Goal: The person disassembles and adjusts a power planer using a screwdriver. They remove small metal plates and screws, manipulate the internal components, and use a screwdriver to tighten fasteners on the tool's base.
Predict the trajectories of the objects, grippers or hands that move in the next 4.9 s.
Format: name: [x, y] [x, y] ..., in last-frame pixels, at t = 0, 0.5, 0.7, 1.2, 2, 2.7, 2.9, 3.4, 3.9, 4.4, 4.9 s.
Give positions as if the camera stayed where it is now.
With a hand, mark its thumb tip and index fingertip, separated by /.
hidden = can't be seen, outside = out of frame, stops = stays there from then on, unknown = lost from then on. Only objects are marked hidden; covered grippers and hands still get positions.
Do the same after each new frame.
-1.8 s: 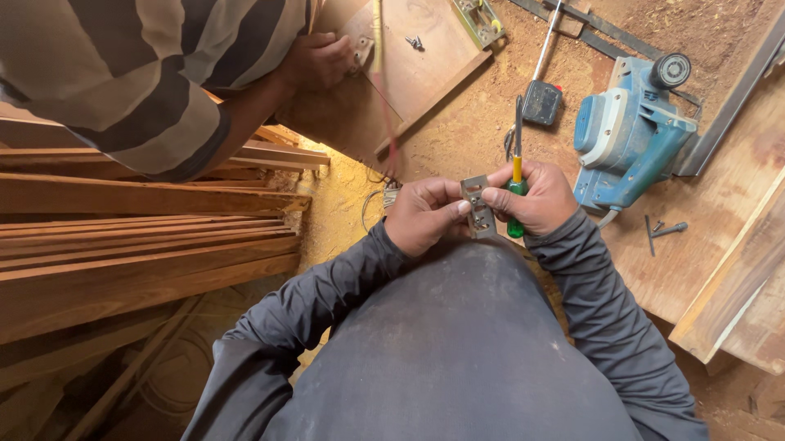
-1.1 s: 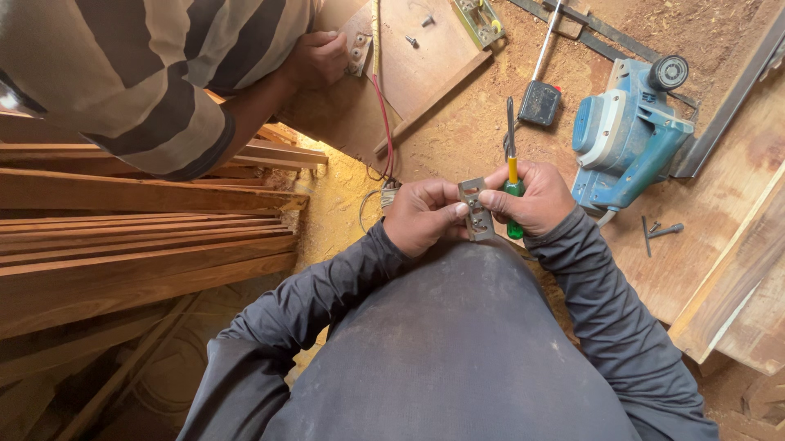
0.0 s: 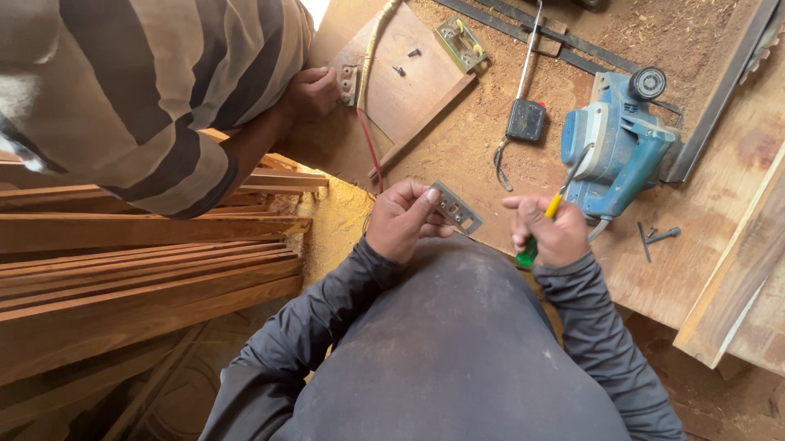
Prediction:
slotted metal planer blade plate: [455, 209] [455, 189] [455, 188] [455, 189] [456, 191] [454, 187] [453, 187] [453, 179] [447, 182] [410, 161] [400, 158]
green and yellow screwdriver: [554, 206] [523, 199] [520, 196] [520, 196] [523, 181] [521, 182] [521, 183] [519, 181] [513, 186] [496, 199] [465, 218]
left hand: [433, 193]/[437, 200] [426, 178]/[435, 184] [426, 176]/[434, 183] [427, 178]/[435, 185] [426, 183]/[429, 192] [424, 178]/[427, 187] [423, 180]/[427, 188] [440, 196]/[448, 180] [440, 191]/[449, 183] [408, 167]/[412, 158] [403, 168]/[399, 149]
right hand: [524, 201]/[509, 204] [489, 200]/[477, 212] [481, 199]/[477, 205] [479, 203]/[479, 205] [485, 196]/[484, 201] [483, 190]/[480, 197] [481, 193]/[480, 196] [483, 188]/[480, 194] [478, 192]/[474, 197] [489, 238]/[495, 198] [483, 246]/[485, 217]

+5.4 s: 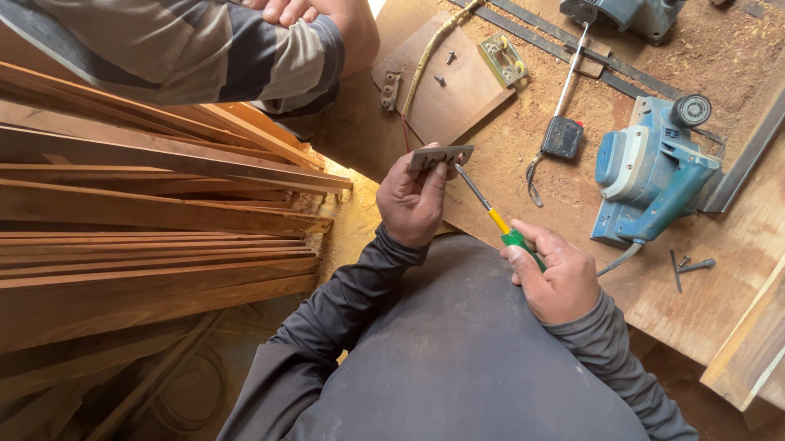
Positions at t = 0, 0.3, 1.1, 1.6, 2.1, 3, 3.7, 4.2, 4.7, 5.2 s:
slotted metal planer blade plate: [440, 157] [440, 157] [446, 169] [447, 173] [449, 177] [497, 182] [534, 169] [590, 159] [589, 171] [584, 179]
green and yellow screwdriver: [499, 222] [497, 221] [499, 224] [499, 228] [505, 228] [579, 193] [609, 184] [651, 192] [622, 209] [615, 214]
grey power planer: [624, 13] [624, 13] [624, 13] [624, 13] [624, 13] [624, 13] [624, 13] [624, 13] [624, 13] outside
black tape measure: [563, 137] [563, 137] [563, 137] [563, 137] [563, 137] [563, 137] [563, 137] [563, 137] [549, 142] [536, 171]
left hand: [442, 168]/[439, 147] [443, 169]/[440, 148] [448, 170]/[446, 157] [445, 177]/[445, 163] [447, 181]/[448, 167] [493, 185]/[498, 179] [532, 174]/[536, 170] [570, 167]/[583, 150] [547, 124]/[576, 103] outside
right hand: [514, 250]/[515, 221] [513, 250]/[513, 223] [524, 252]/[511, 228] [519, 256]/[521, 226] [521, 253]/[525, 230] [551, 197]/[537, 195] [556, 190]/[559, 191] [609, 185]/[606, 187] [594, 195]/[591, 197] [590, 200]/[587, 201]

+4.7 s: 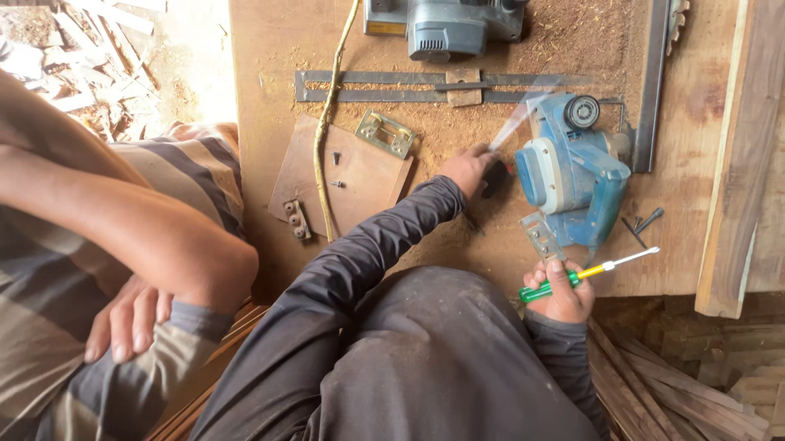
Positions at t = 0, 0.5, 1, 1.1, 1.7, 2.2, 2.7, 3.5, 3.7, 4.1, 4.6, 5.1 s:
slotted metal planer blade plate: [541, 236] [540, 239] [552, 254] [567, 251] [574, 344] [513, 385] [503, 415] [491, 388] [474, 386] [448, 393] [427, 408] [426, 408]
green and yellow screwdriver: [590, 272] [587, 271] [602, 289] [618, 287] [634, 373] [571, 407] outside [551, 410] [532, 396] [503, 392] [472, 392] [460, 393]
grey power planer: [448, 22] [483, 28] [483, 35] [474, 62] [334, 364] outside [333, 437] [436, 363] [439, 365] [425, 425] stops
black tape measure: [494, 173] [478, 384] stops
left hand: [480, 183]/[499, 151] outside [436, 22]/outside [408, 62]/[387, 29] [344, 389]/[351, 368] outside/[339, 428] [401, 416]/[406, 407] [470, 427]/[472, 428] [460, 419]/[461, 422] [351, 389]/[349, 383] [400, 416]/[394, 395] [400, 412]/[394, 387]
right hand: [556, 264]/[554, 265] [555, 264]/[553, 264] [568, 278]/[565, 281] [582, 279]/[584, 283] [597, 372]/[590, 359] [536, 406]/[534, 397] [523, 439]/[527, 428] [517, 411]/[517, 406] [499, 402]/[498, 397] [474, 402]/[473, 395] [454, 403]/[455, 398] [453, 402]/[456, 394]

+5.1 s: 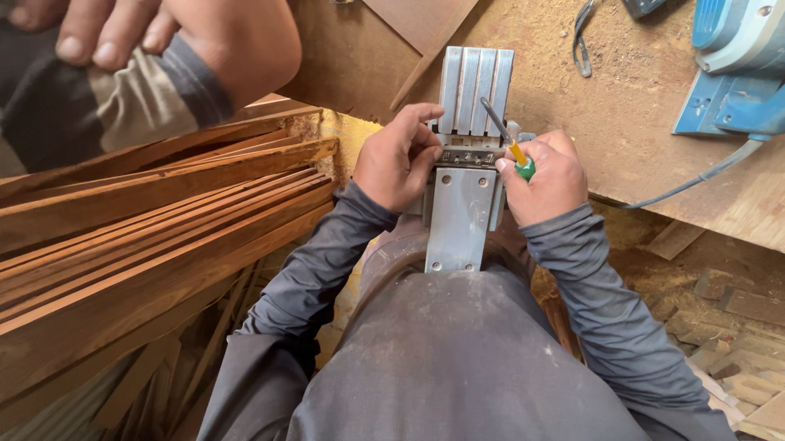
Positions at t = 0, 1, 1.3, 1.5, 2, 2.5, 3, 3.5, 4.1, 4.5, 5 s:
slotted metal planer blade plate: [469, 157] [468, 149] [467, 148] [466, 150] [468, 147] [467, 148] [465, 148] [464, 148] [464, 148] [464, 150] [458, 144]
green and yellow screwdriver: [516, 153] [510, 153] [509, 154] [519, 152] [505, 155] [558, 152] [553, 155] [550, 156] [551, 143] [553, 142] [564, 146]
left hand: [435, 149]/[437, 111] [439, 152]/[442, 118] [438, 149]/[440, 117] [435, 157]/[438, 120] [439, 154]/[446, 129] [409, 152]/[429, 141] [427, 163]/[456, 138] [427, 162]/[459, 142] [426, 170]/[461, 144] [426, 166]/[463, 139] [429, 165]/[469, 141]
right hand: [503, 162]/[510, 155] [499, 160]/[512, 154] [498, 158]/[510, 154] [499, 161]/[510, 152] [497, 157]/[507, 153] [532, 154]/[537, 145] [526, 157]/[533, 145] [524, 157]/[532, 147] [519, 148]/[526, 135] [519, 148]/[522, 136] [528, 153]/[533, 142]

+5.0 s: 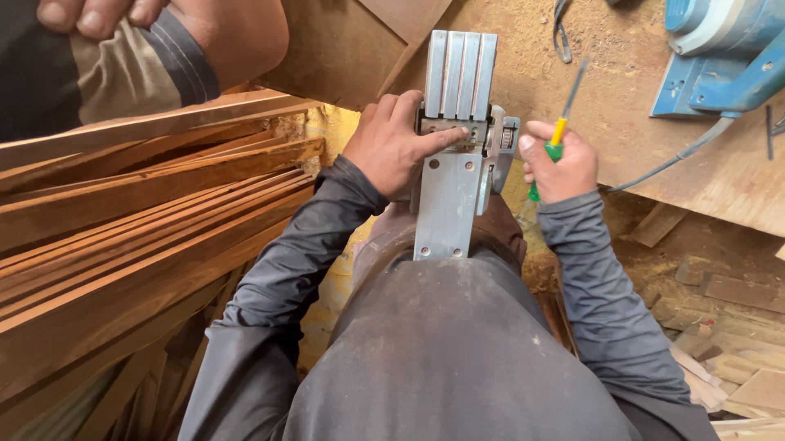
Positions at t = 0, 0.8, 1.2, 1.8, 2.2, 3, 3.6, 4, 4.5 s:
green and yellow screwdriver: [559, 131] [536, 131] [529, 123] [522, 126] [523, 122] [527, 116] [532, 117] [529, 117] [523, 116]
left hand: [425, 154]/[464, 128] [423, 152]/[464, 129] [430, 138]/[451, 119] [428, 133]/[456, 123] [426, 133]/[458, 126] [426, 143]/[459, 125] [356, 108]/[391, 81] [414, 148]/[435, 118] [439, 149]/[452, 127]
right hand: [523, 139]/[528, 129] [505, 139]/[509, 126] [500, 131]/[503, 121] [497, 127]/[506, 124] [496, 126]/[508, 122] [500, 143]/[506, 119] [502, 141]/[509, 121] [499, 141]/[506, 124] [495, 140]/[502, 121]

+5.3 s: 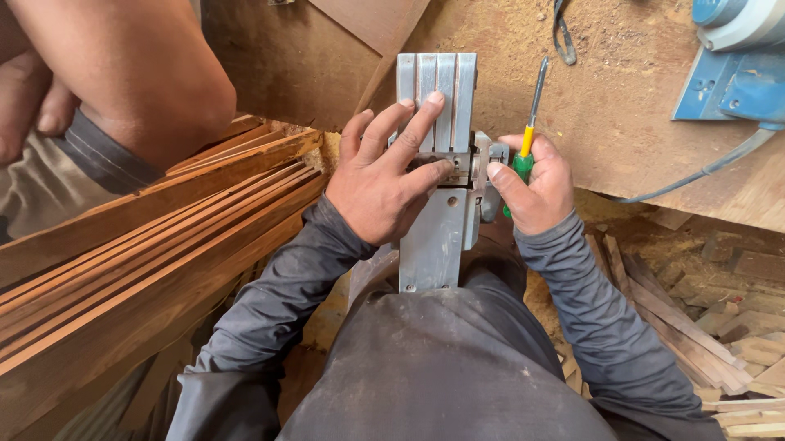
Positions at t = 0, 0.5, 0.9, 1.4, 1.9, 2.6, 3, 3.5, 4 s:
slotted metal planer blade plate: [445, 168] [446, 165] [439, 165] [438, 166] [439, 167] [474, 143] [477, 127] [480, 100] [479, 75]
green and yellow screwdriver: [527, 140] [527, 137] [528, 136] [526, 138] [529, 136] [573, 119] [588, 92] [594, 51] outside
grey power planer: [435, 180] [434, 179] [433, 178] [435, 178] [436, 178] [464, 163] [471, 154] [473, 136] [473, 116]
left hand: [425, 190]/[443, 167] [418, 178]/[443, 147] [404, 183]/[429, 155] [409, 195]/[440, 169] [416, 189]/[441, 171] [423, 275]/[400, 181] [423, 283]/[458, 222] [454, 265]/[463, 234] [456, 269]/[468, 233]
right hand: [493, 169]/[502, 145] [492, 166]/[503, 144] [494, 166]/[504, 141] [500, 158]/[502, 140] [498, 159]/[501, 142] [541, 136]/[549, 119] [553, 109]/[555, 88] [566, 67]/[563, 67] [576, 13]/[568, 16]

